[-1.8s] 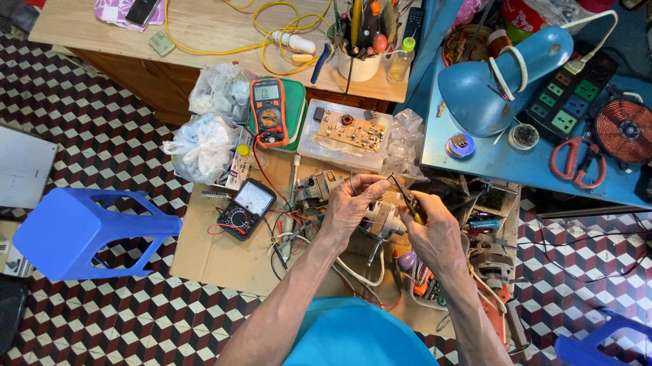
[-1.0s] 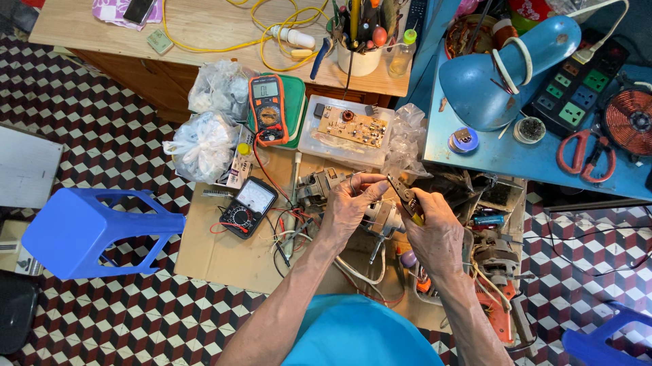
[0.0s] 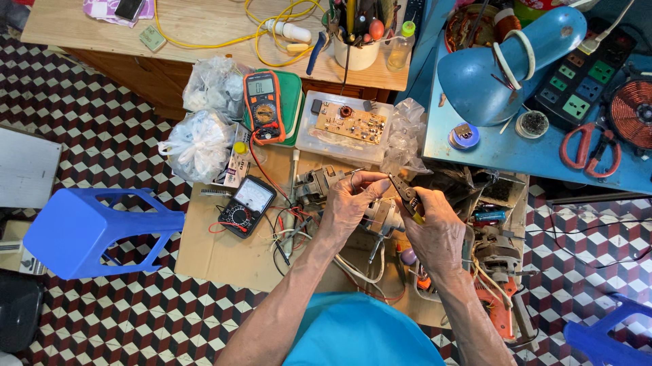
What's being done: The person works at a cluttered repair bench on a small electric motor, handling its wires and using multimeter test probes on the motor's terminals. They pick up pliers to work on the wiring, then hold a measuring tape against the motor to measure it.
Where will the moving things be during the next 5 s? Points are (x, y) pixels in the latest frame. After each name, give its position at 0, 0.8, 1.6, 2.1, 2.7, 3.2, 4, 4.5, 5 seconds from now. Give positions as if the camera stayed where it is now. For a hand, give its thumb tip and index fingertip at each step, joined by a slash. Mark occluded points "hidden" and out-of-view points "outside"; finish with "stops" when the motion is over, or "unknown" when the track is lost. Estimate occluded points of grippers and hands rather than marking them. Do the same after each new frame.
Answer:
pliers with yellow and black handles: (406, 196) (544, 224) hidden hidden hidden hidden hidden hidden hidden
white-sleeved bundle of colored motor wires: (351, 182) (324, 254) (313, 258) (307, 247) (306, 238) (314, 237) (385, 222) (400, 211) (388, 212)
red-tipped test probe with red lead: (399, 271) (399, 271) (398, 281) (395, 274) (406, 328) (386, 337) (390, 236) (421, 200) (410, 206)
black test probe with black lead: (281, 252) (281, 252) (281, 252) (281, 252) (281, 252) (279, 258) (339, 235) (373, 215) (372, 192)
left hand: (384, 184)/(386, 182) (339, 199)/(344, 200) (283, 211)/(295, 220) (266, 206)/(280, 216) (283, 226)/(289, 232) (301, 218)/(293, 218) (367, 237)/(367, 228) (390, 224)/(385, 223) (393, 201)/(388, 195)
right hand: (397, 202)/(413, 191) (512, 233)/(507, 247) (409, 304)/(413, 303) (390, 270)/(405, 259) (407, 326)/(407, 316) (425, 337)/(411, 315) (402, 215)/(394, 213) (412, 186)/(411, 187) (400, 190)/(397, 193)

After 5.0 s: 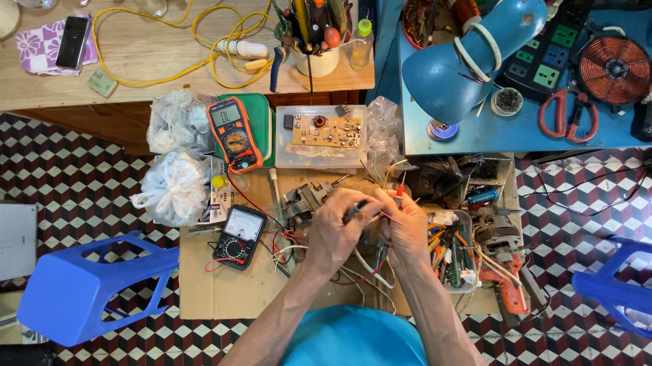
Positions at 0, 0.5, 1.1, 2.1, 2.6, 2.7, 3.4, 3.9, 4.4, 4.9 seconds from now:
red-tipped test probe with red lead: (394, 211) (390, 220) (401, 223) (406, 242) (407, 239) (405, 238) stops
black test probe with black lead: (352, 211) (348, 191) (347, 187) (351, 190) (348, 191) (345, 190) (323, 193) (316, 197) (316, 200) (314, 211)
left hand: (377, 208)/(371, 201) (369, 189)/(379, 195) (374, 191)/(376, 199) (380, 194)/(377, 203) (376, 194)/(375, 203) (375, 193)/(374, 203) (320, 168)/(337, 165) (323, 174)/(332, 168) (325, 175)/(333, 171) (322, 187)/(328, 181)
right hand: (383, 191)/(380, 194) (380, 201)/(375, 205) (394, 202)/(386, 202) (401, 215)/(390, 202) (407, 214)/(396, 203) (408, 214)/(396, 202) (406, 212)/(393, 199) (399, 212)/(387, 198) stops

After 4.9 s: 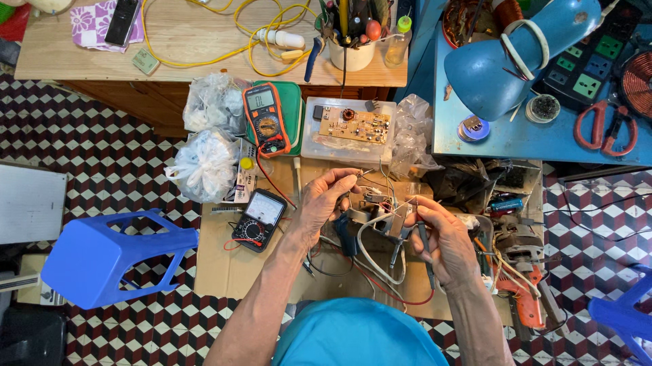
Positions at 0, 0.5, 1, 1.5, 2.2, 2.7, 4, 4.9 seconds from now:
white-sleeved bundle of colored motor wires: (388, 215) (393, 217) (392, 218) (384, 212) (382, 211) (386, 206) (373, 220) (364, 229)
red-tipped test probe with red lead: (424, 239) (429, 240) (431, 240) (432, 232) (427, 230) (427, 229) (408, 249) (393, 268)
black test probe with black lead: (340, 201) (344, 215) (344, 218) (338, 218) (336, 216) (345, 232) (319, 228) (308, 233)
left hand: (350, 179)/(356, 174) (358, 192)/(364, 188) (362, 196)/(367, 192) (353, 192)/(360, 188) (348, 193)/(354, 189) (348, 203)/(354, 199) (325, 201)/(333, 197) (314, 204)/(326, 199)
right hand: (426, 210)/(412, 197) (435, 209)/(421, 197) (435, 209)/(423, 197) (434, 201)/(424, 191) (430, 199)/(419, 188) (433, 200)/(420, 191) (417, 225)/(409, 212) (404, 240)/(400, 223)

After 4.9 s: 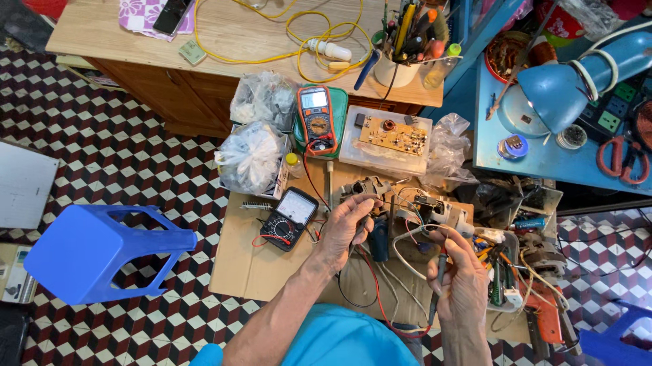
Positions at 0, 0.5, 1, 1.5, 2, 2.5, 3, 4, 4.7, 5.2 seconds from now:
white-sleeved bundle of colored motor wires: (414, 231) (399, 224) (390, 224) (387, 226) (389, 223) (388, 225) (393, 226) (405, 229) (409, 222) (410, 222)
red-tipped test probe with red lead: (440, 270) (422, 265) (414, 261) (412, 260) (412, 258) (408, 261) (415, 263) (433, 265) (440, 258) (440, 258)
black test probe with black lead: (358, 231) (338, 233) (336, 236) (333, 240) (329, 239) (330, 240) (334, 239) (337, 245) (353, 231) (353, 233)
left hand: (367, 202)/(376, 200) (361, 207)/(359, 191) (354, 215)/(351, 200) (347, 213)/(351, 207) (338, 210)/(344, 202) (340, 209)/(346, 204) (349, 207)/(355, 201) (350, 210)/(349, 193) (361, 204)/(367, 198) (364, 203)/(371, 196)
right hand: (453, 243)/(447, 228) (431, 233)/(424, 217) (420, 231)/(412, 217) (419, 230)/(408, 216) (419, 225)/(409, 212) (415, 229)/(407, 216) (423, 231)/(415, 216) (445, 234)/(437, 219) (451, 228)/(445, 212) (451, 229)/(446, 213)

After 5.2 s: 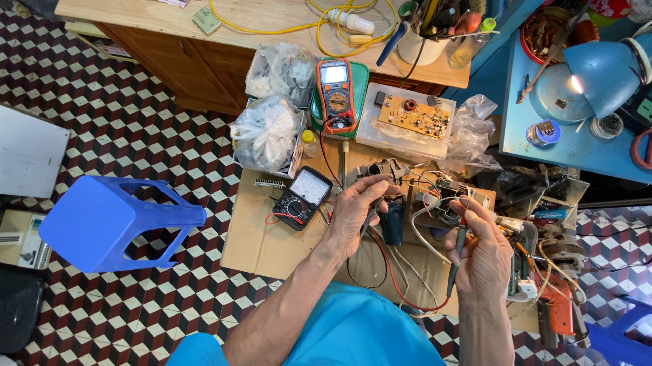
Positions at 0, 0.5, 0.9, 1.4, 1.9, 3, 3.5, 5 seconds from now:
white-sleeved bundle of colored motor wires: (430, 206) (431, 208) (432, 205) (425, 207) (418, 206) (438, 204) (449, 203) (427, 205)
red-tipped test probe with red lead: (458, 245) (462, 246) (459, 244) (451, 240) (433, 244) (469, 257) (479, 229) (462, 230)
black test probe with black lead: (369, 215) (371, 213) (369, 214) (368, 213) (357, 222) (390, 212) (395, 216) (386, 214)
left hand: (382, 185)/(389, 178) (384, 187)/(390, 181) (381, 189)/(387, 183) (378, 191)/(385, 186) (370, 192)/(373, 187) (399, 188)/(403, 183) (408, 191)/(411, 186) (396, 190)/(401, 186)
right hand: (474, 216)/(468, 199) (479, 216)/(472, 200) (475, 216)/(468, 200) (465, 212)/(458, 198) (446, 219)/(439, 206) (485, 228)/(481, 211) (478, 184)/(477, 164) (446, 176)/(438, 162)

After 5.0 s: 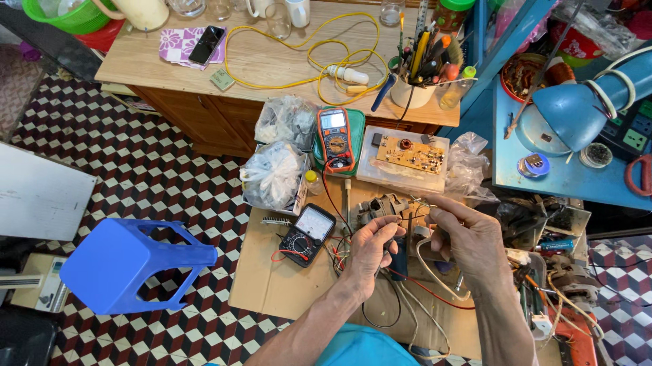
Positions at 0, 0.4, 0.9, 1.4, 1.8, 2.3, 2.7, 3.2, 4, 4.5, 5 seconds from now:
white-sleeved bundle of colored motor wires: (423, 240) (422, 231) (434, 247) (441, 242) (442, 249) (443, 249) (440, 247) (439, 247) (438, 248) (430, 253) (431, 252)
red-tipped test probe with red lead: (457, 264) (435, 272) (441, 288) (451, 281) (469, 264) (469, 261) (468, 258) (467, 260) (471, 258) (463, 263) (464, 267)
black test probe with black lead: (385, 250) (387, 250) (398, 263) (399, 257) (401, 253) (400, 255) (397, 251) (397, 252) (396, 253) (388, 252) (386, 253)
left hand: (393, 226)/(398, 222) (391, 222)/(395, 218) (405, 226)/(412, 221) (405, 223)/(414, 217) (412, 224)/(420, 220) (411, 225)/(420, 221) (407, 222)/(416, 219) (406, 223)/(415, 219) (406, 223)/(415, 219) (398, 223)/(405, 220) (394, 225)/(402, 222)
right hand: (437, 211)/(429, 198) (411, 253)/(402, 235) (414, 273)/(404, 255) (428, 263)/(418, 243) (458, 230)/(461, 201) (463, 214)/(454, 199) (460, 207)/(456, 193) (447, 212)/(444, 198) (454, 203)/(447, 195) (464, 225)/(457, 213) (475, 243)/(464, 232)

